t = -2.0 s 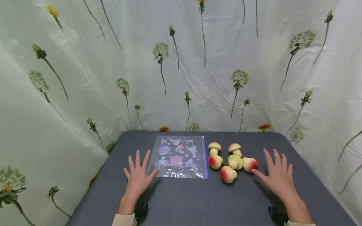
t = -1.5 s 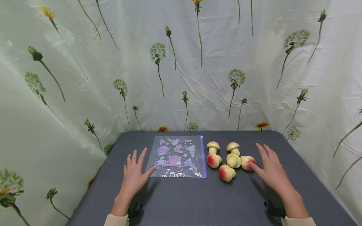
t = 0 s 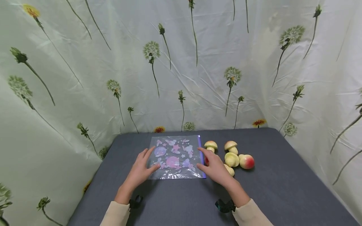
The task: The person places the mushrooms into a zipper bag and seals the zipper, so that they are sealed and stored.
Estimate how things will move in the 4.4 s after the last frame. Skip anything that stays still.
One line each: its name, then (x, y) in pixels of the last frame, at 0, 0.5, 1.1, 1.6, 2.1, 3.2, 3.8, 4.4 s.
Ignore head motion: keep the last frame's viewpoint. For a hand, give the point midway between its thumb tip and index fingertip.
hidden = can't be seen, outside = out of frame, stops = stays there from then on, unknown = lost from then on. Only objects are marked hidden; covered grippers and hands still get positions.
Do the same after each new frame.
left hand: (155, 157) (158, 164) (156, 170) (156, 171) (155, 170) (155, 167) (153, 167) (152, 165)
right hand: (196, 157) (195, 164) (198, 165) (199, 164) (201, 164) (198, 160) (196, 155) (196, 153)

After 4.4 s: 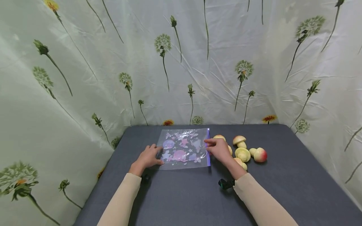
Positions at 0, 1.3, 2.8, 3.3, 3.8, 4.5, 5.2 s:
clear printed zipper bag with purple zip: (184, 148) (180, 147) (181, 148) (179, 146) (176, 145) stops
left hand: (161, 156) (199, 140) (202, 142) (199, 143) (195, 142) stops
right hand: (205, 146) (201, 138) (205, 136) (214, 135) (220, 137) (223, 147) (223, 153)

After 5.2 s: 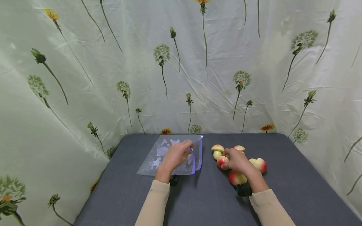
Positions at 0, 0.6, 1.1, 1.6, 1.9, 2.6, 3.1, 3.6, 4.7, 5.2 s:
clear printed zipper bag with purple zip: (173, 155) (174, 155) (173, 155) (173, 156) (173, 156) (173, 156) (174, 156) (175, 157) (178, 161) (178, 160)
toy mushroom with red and cream cap: (223, 162) (220, 163) (220, 164) (220, 166) (220, 166) (220, 165) (216, 154) (212, 153) (205, 145) (203, 147)
right hand: (222, 164) (219, 165) (216, 165) (218, 162) (218, 163) (219, 162) (215, 153) (211, 152) (204, 143) (202, 145)

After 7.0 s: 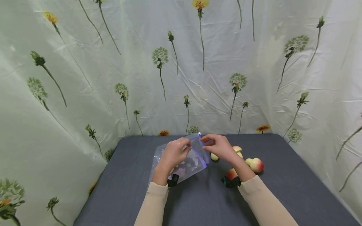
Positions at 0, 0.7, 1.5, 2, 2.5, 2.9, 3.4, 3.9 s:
right hand: (201, 145) (208, 144) (212, 149) (211, 152) (212, 155) (214, 159) (213, 158) (213, 154)

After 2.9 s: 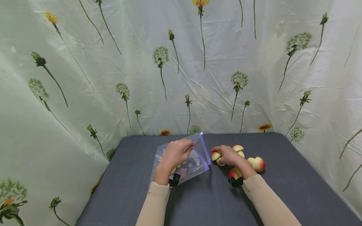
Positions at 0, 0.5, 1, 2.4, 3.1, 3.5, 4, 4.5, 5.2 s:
toy mushroom with red and cream cap: (218, 158) (217, 157) (216, 156) (218, 157) (220, 156) (221, 154) (220, 152) (217, 150) (207, 151)
right hand: (215, 158) (215, 157) (214, 154) (218, 156) (220, 156) (221, 154) (220, 151) (218, 150) (207, 151)

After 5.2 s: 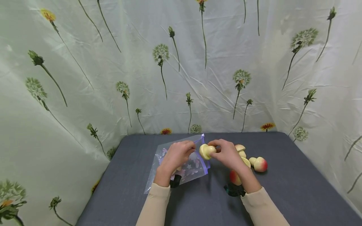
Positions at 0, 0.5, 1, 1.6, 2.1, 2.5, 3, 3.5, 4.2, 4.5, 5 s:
toy mushroom with red and cream cap: (207, 151) (203, 153) (200, 159) (197, 165) (196, 165) (185, 167) stops
right hand: (208, 151) (202, 152) (200, 156) (198, 161) (197, 160) (197, 161) (199, 160) (202, 158) (212, 156) (217, 156) (223, 158)

